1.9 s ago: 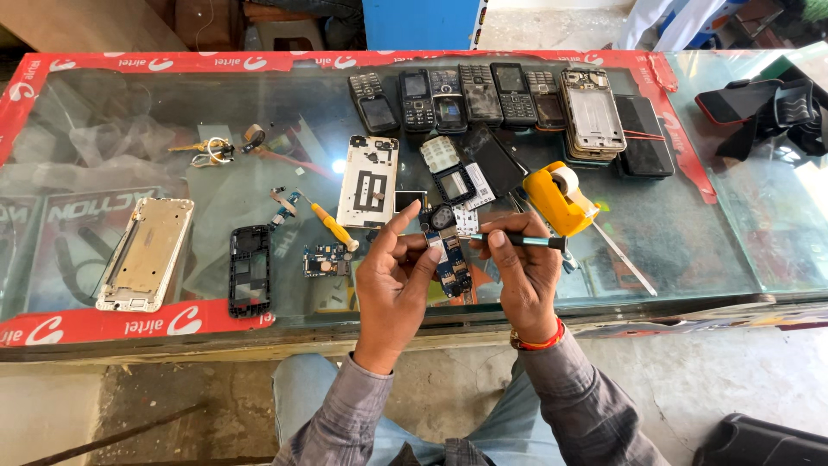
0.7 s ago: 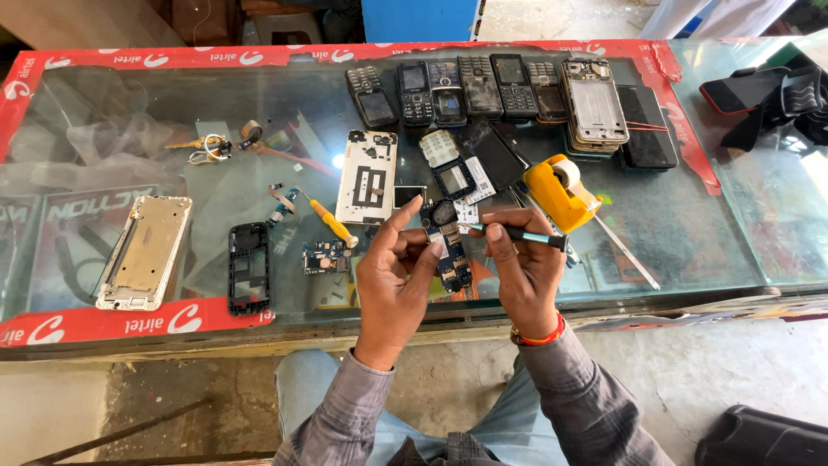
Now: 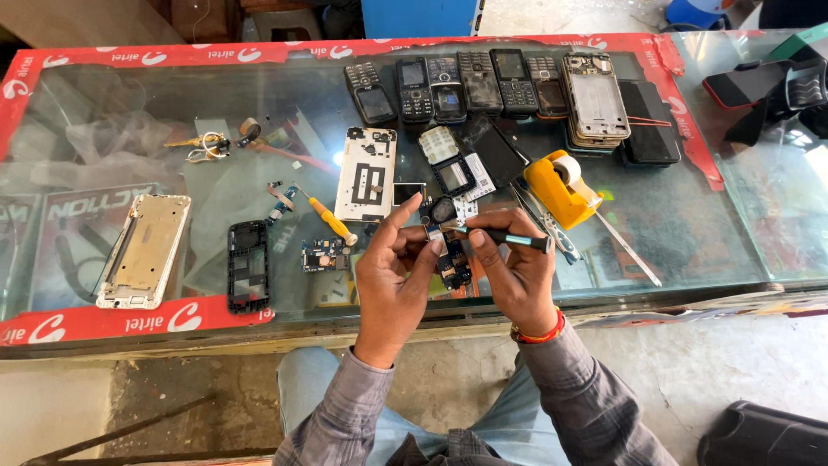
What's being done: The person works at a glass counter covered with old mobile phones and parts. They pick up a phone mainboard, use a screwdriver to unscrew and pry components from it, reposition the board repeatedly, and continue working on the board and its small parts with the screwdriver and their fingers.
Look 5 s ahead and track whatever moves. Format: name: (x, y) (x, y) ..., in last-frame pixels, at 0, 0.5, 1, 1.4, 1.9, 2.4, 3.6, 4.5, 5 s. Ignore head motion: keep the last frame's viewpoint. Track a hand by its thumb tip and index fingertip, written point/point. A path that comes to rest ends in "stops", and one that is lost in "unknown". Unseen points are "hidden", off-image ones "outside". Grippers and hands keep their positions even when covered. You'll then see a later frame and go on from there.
black screwdriver with teal band: (502, 237) (553, 239) (537, 254) (523, 259) (518, 255) (515, 251) (503, 252) (498, 256) (528, 242)
right hand: (476, 234)/(473, 226) (526, 229)/(531, 222) (500, 255)/(507, 244) (487, 265)/(491, 251) (482, 263)/(485, 248) (482, 260)/(483, 243) (470, 263)/(472, 242) (466, 264)/(470, 240) (494, 246)/(496, 231)

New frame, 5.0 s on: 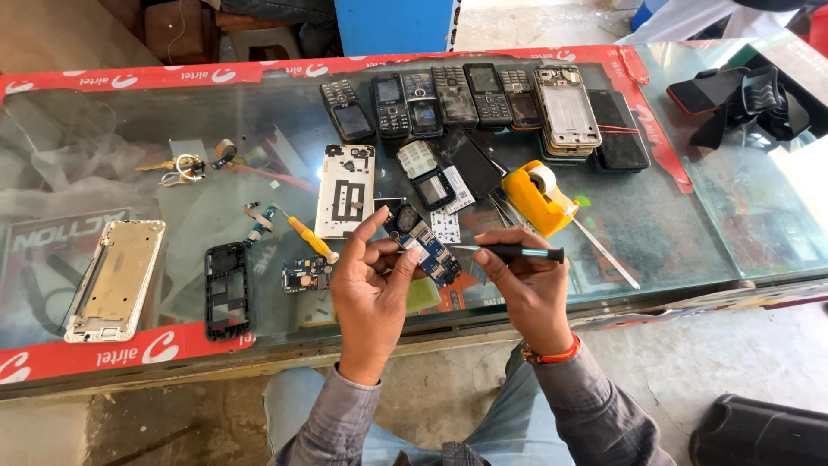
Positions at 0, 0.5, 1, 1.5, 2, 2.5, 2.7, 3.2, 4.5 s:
blue phone mainboard with round speaker: (423, 245) (422, 244) (424, 249) (431, 244) (428, 247) (428, 247) (428, 247) (428, 247) (436, 256)
black screwdriver with teal band: (510, 251) (501, 258) (517, 246) (514, 247) (514, 248) (499, 256) (500, 255) (517, 266) (524, 286)
left hand: (416, 252)/(386, 207) (416, 253)/(386, 208) (419, 256)/(390, 217) (422, 239)/(399, 211) (346, 244)/(345, 234) (350, 273)/(361, 245) (358, 283)/(369, 259) (470, 372)/(476, 352) (430, 270)/(449, 260)
right hand: (477, 257)/(478, 242) (474, 258)/(475, 242) (490, 244)/(488, 235) (486, 239)/(481, 227) (486, 241)/(481, 227) (476, 251)/(473, 229) (476, 250)/(472, 229) (491, 249)/(481, 249) (500, 289)/(496, 281)

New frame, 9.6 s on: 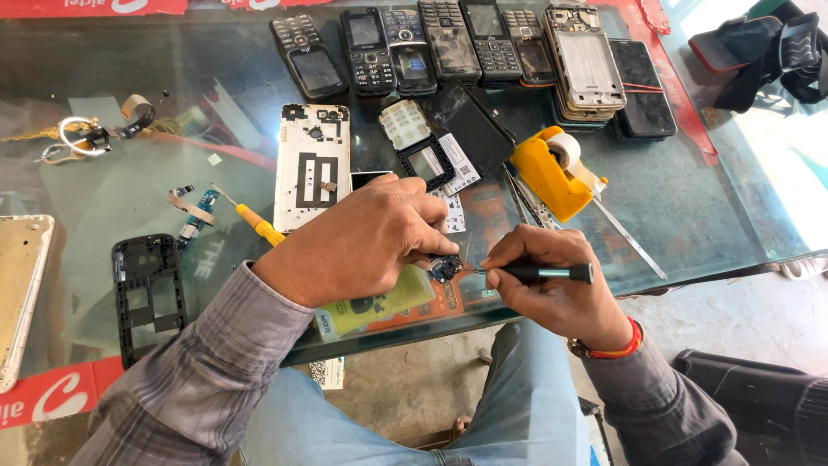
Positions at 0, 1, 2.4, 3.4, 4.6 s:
blue phone mainboard with round speaker: (433, 254) (434, 254) (419, 249) (416, 257) (416, 256)
black screwdriver with teal band: (530, 272) (530, 272) (532, 300) (543, 263) (543, 243)
white keypad membrane sheet: (454, 214) (454, 214) (454, 214) (458, 223) (482, 221)
left hand: (412, 261)/(449, 258) (413, 257)/(455, 254) (428, 300)/(432, 265) (434, 306)/(426, 279) (435, 308)/(434, 273)
right hand: (493, 276)/(494, 272) (492, 277)/(492, 271) (495, 286)/(498, 276) (498, 239)/(486, 231) (504, 220)/(499, 213)

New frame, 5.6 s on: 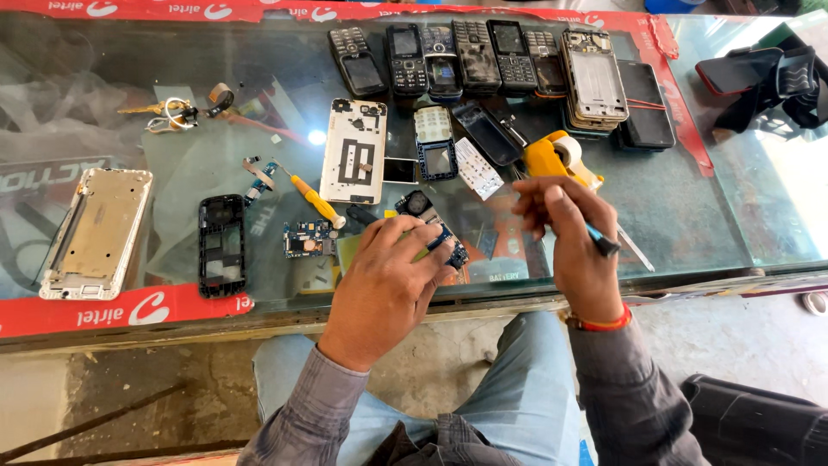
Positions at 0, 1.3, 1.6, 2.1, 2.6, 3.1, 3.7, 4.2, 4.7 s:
black screwdriver with teal band: (585, 228) (522, 282) (523, 282) (523, 282) (523, 281) (522, 281) (508, 245) (484, 224) (482, 222)
right hand: (547, 188)/(521, 184) (490, 273)/(497, 265) (491, 272)/(498, 264) (491, 273)/(498, 265) (491, 272)/(497, 265) (490, 273)/(496, 267) (503, 244)/(482, 221) (507, 222)/(485, 199) (502, 247)/(503, 232)

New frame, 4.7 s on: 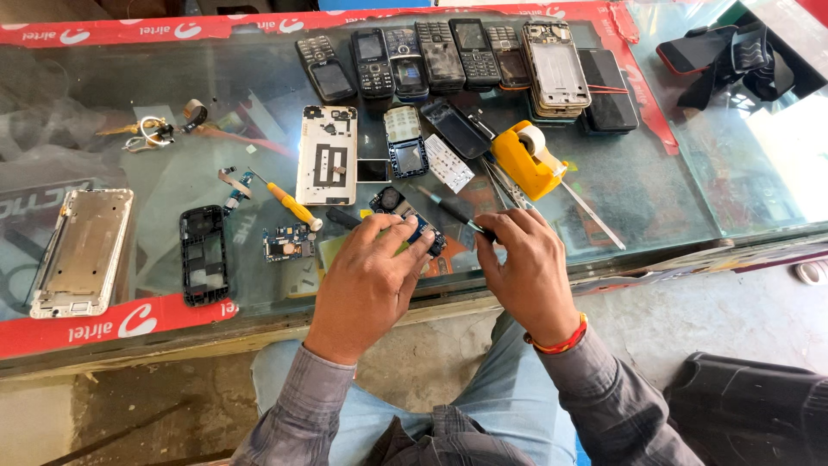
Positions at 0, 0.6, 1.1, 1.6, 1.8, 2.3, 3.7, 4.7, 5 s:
black screwdriver with teal band: (457, 214) (438, 200) stops
metal tweezers: (498, 188) (498, 188) (500, 189) (497, 204) (497, 205) (519, 198) (504, 195) stops
long thin metal file: (591, 214) (591, 214) (591, 214) (591, 214) (591, 214) (591, 214) (587, 206) (504, 250) (503, 239)
right hand: (478, 236)/(478, 222) (447, 219)/(455, 210) (502, 209)/(513, 201) (498, 215)/(514, 212) (502, 215)/(515, 214) (522, 229)/(528, 210) (608, 224)/(618, 222) (476, 251)/(487, 246) (470, 248)/(468, 238)

